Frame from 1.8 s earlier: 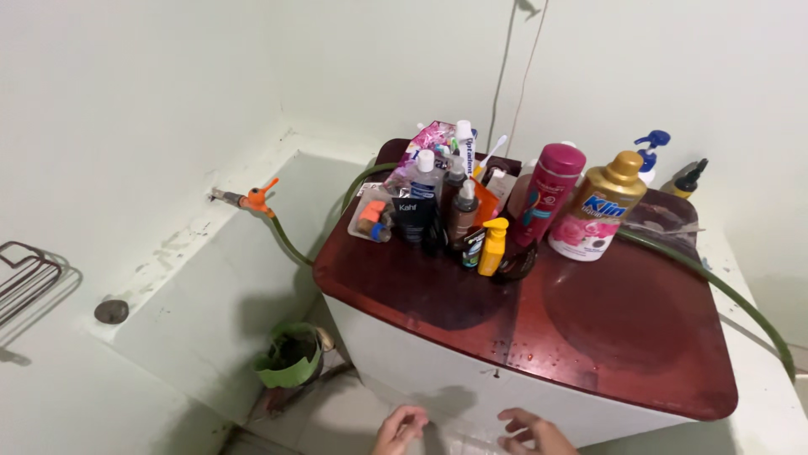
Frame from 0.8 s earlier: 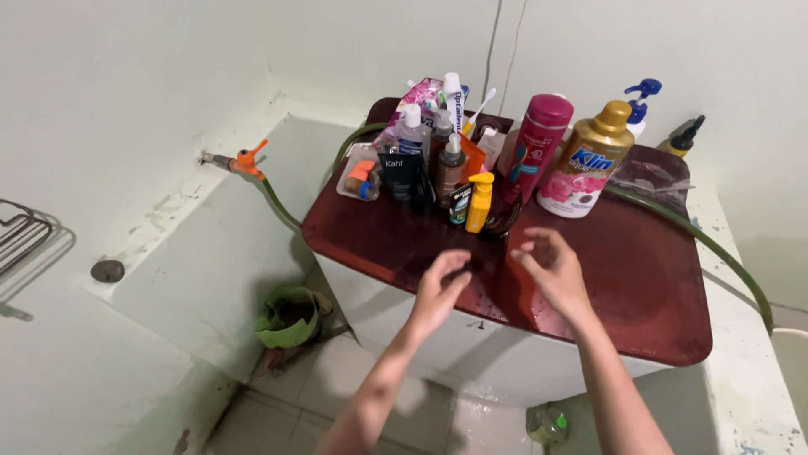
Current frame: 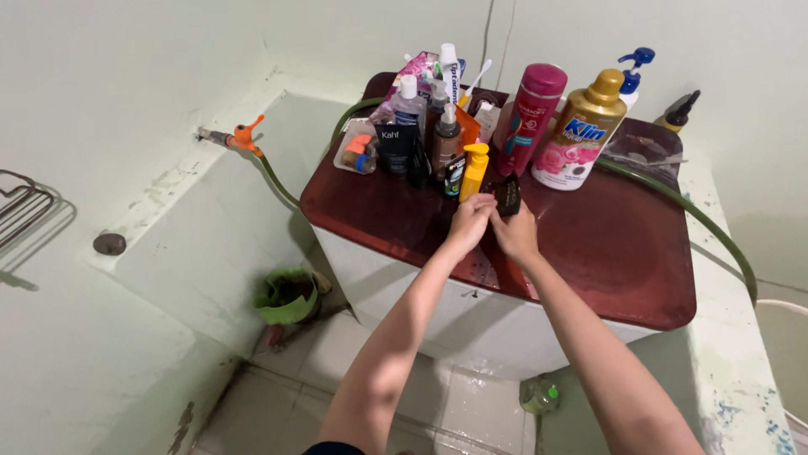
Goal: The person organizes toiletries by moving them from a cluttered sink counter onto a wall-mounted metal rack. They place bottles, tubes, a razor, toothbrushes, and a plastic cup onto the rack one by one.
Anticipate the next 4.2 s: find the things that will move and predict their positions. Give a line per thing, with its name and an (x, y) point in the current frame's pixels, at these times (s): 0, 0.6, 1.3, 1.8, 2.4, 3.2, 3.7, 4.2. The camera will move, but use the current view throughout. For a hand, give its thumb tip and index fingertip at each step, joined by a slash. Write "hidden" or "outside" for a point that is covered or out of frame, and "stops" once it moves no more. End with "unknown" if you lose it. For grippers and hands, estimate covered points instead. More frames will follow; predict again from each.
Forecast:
black Pond's For Men tube: (506, 197) (515, 193) (509, 176) (455, 165) (219, 170) outside outside outside
left hand: (489, 206)/(492, 198) (497, 211)/(483, 191) (498, 197)/(487, 201) (441, 185)/(436, 183) (223, 213)/(213, 196) outside outside outside
right hand: (491, 209)/(502, 199) (517, 201)/(514, 192) (513, 208)/(516, 182) (454, 206)/(455, 181) (224, 210)/(221, 186) outside outside outside

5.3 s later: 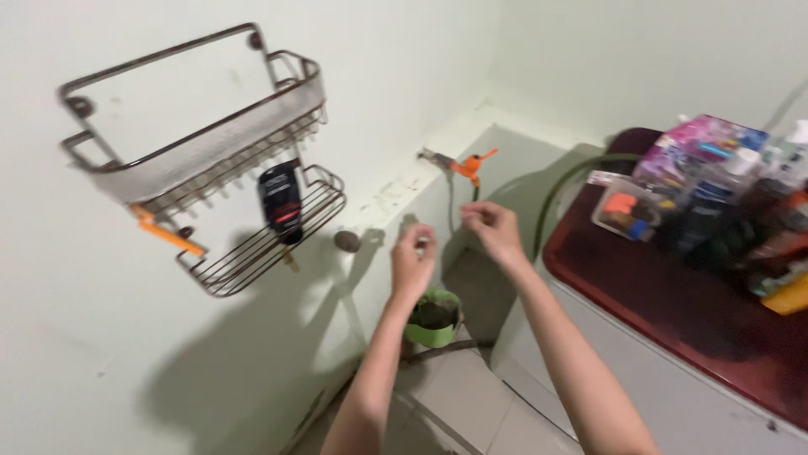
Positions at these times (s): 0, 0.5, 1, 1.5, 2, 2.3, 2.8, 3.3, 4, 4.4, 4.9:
clear plastic tray with orange soap: (626, 210) (626, 210) (622, 211) (615, 214) (606, 218) (603, 217) (592, 220) (587, 222) (538, 215) (456, 217) (335, 251)
small brown bottle with blue collar: (634, 227) (634, 227) (634, 222) (643, 231) (649, 252) (660, 250) (671, 249) (652, 230) (627, 205) (519, 196) (391, 209)
small gray bottle with yellow cap: hidden (682, 197) (682, 197) (682, 197) (682, 197) (682, 197) (682, 197) (637, 212) (611, 195) (518, 204) (395, 223)
left hand: (432, 235)/(430, 231) (569, 232)/(565, 235) (590, 211)/(588, 212) (589, 215)/(584, 217) (582, 220)/(575, 222) (578, 221)/(571, 223) (568, 224)/(562, 226) (564, 227)/(558, 229) (516, 226)/(513, 229) (438, 236)/(436, 239) (334, 268)/(336, 279)
right hand: (470, 218)/(465, 211) (639, 245)/(643, 241) (631, 233)/(638, 238) (645, 240)/(648, 249) (659, 252)/(651, 250) (641, 245)/(655, 250) (646, 247)/(670, 242) (635, 228)/(640, 214) (600, 204)/(608, 182) (515, 202)/(521, 188) (394, 217)/(393, 199)

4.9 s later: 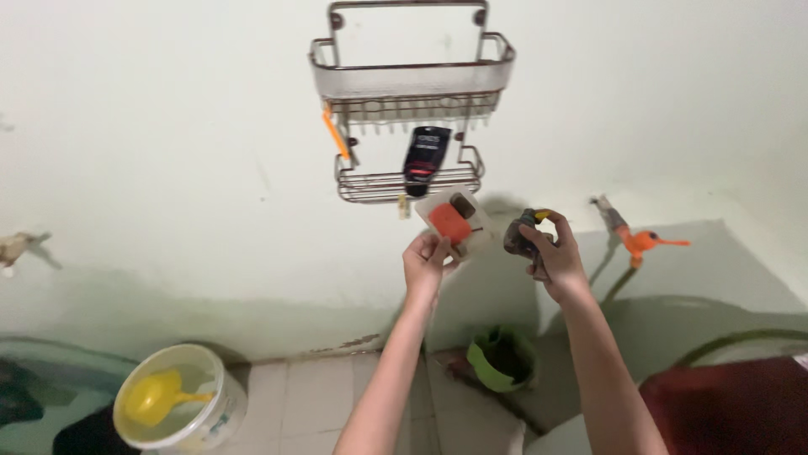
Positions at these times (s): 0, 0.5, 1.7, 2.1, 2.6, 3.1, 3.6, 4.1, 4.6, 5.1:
clear plastic tray with orange soap: (453, 220) (392, 169) (390, 154) (393, 164) (394, 166) (385, 168) (389, 172) (383, 172) stops
small brown bottle with blue collar: (529, 221) (482, 198) (440, 150) hidden hidden hidden hidden hidden (438, 143) (424, 147)
small gray bottle with yellow cap: (521, 234) (470, 208) (414, 158) (418, 160) (416, 162) (415, 165) (416, 167) (411, 166) (413, 155) (403, 164)
left hand: (446, 237)/(441, 246) (394, 186)/(393, 191) (412, 170)/(402, 180) (405, 168)/(405, 178) (395, 165)/(392, 158) (363, 169)/(353, 165) (359, 172)/(359, 166) (359, 166)/(352, 162) (369, 175)/(363, 193) (364, 179)/(362, 191)
right hand: (527, 231)/(539, 216) (478, 205)/(488, 194) (422, 155)/(432, 149) (423, 154)/(434, 148) (422, 152)/(434, 156) (419, 158)/(430, 157) (418, 159)/(422, 163) (415, 158)/(419, 162) (415, 156)/(429, 142) (405, 167)/(414, 144)

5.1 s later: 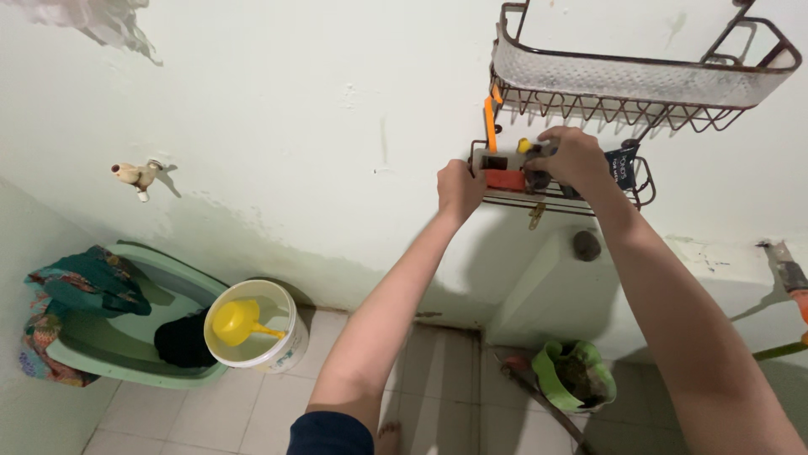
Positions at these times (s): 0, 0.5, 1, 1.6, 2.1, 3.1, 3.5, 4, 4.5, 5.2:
black Pond's For Men tube: (615, 171) (615, 171) (615, 171) (615, 171) (618, 164) (635, 146) (640, 154) (641, 147) (642, 136) (642, 136)
small brown bottle with blue collar: (563, 148) (543, 148) (523, 143) (513, 133) stops
left hand: (479, 170)/(473, 183) (484, 173)/(478, 181) (488, 172)/(465, 169) (510, 154)/(497, 137) (599, 166)/(584, 157) (595, 157)/(591, 151) (601, 160)/(601, 155) (605, 165)/(604, 150) (704, 227)/(690, 208) outside
right hand: (529, 166)/(545, 139) (536, 135)/(548, 125) (509, 152)/(533, 133) (585, 153)/(595, 149) (638, 189)/(645, 192) (632, 172)/(644, 170) (638, 180)/(662, 164) (627, 182)/(650, 173) (706, 217)/(715, 214) outside

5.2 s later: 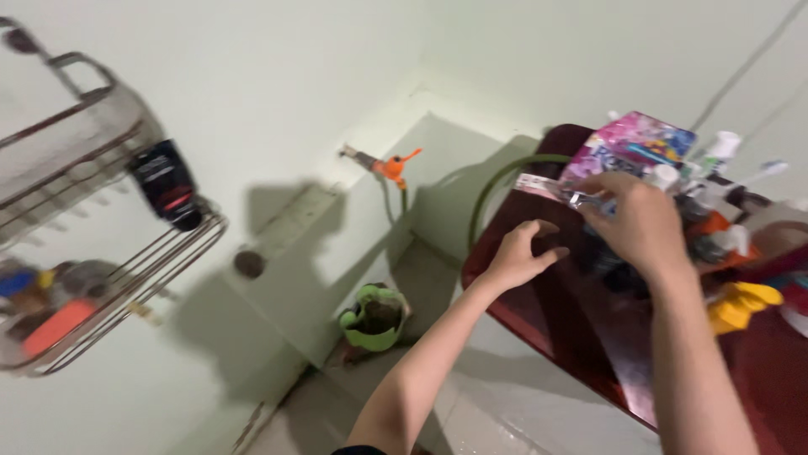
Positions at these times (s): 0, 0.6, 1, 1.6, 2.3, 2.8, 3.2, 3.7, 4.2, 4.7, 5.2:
dark Kahf tube: (603, 253) (614, 250) (598, 245) (523, 234) (328, 234) (182, 216) (146, 205) (122, 204) (104, 213) (92, 216) (92, 216)
left hand: (564, 252)/(553, 230) (609, 271)/(603, 240) (593, 273)/(585, 242) (514, 264)/(514, 230) (338, 254)/(327, 225) (193, 241)/(161, 217) (148, 228)/(124, 207) (140, 221)/(119, 220) (124, 225)/(93, 224) (186, 235)/(167, 234) (396, 227)/(389, 225)
right hand: (583, 212)/(583, 190) (651, 268)/(658, 254) (633, 303)/(644, 284) (516, 268)/(532, 235) (336, 248)/(332, 220) (204, 225)/(192, 196) (166, 208)/(159, 186) (157, 215)/(162, 197) (147, 220)/(151, 196) (188, 209)/(188, 195) (395, 200)/(399, 195)

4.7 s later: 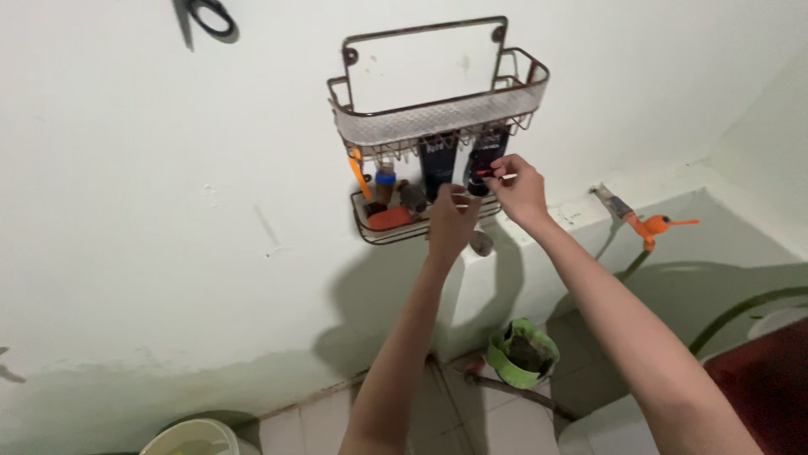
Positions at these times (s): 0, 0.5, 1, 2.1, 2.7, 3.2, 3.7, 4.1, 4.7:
black Men's Biore tube: outside outside outside outside (648, 242) (513, 168) (457, 167) (452, 175) (448, 170)
left hand: (480, 198)/(464, 191) (663, 280)/(649, 274) outside outside (628, 275)/(621, 246) (485, 201)/(477, 176) (441, 186)/(430, 168) (436, 185)/(428, 176) (474, 207)/(460, 191)
right hand: (491, 179)/(496, 168) (685, 254)/(691, 251) outside outside (647, 259)/(650, 241) (507, 185)/(510, 163) (463, 178)/(460, 163) (461, 186)/(459, 174) (499, 193)/(503, 170)

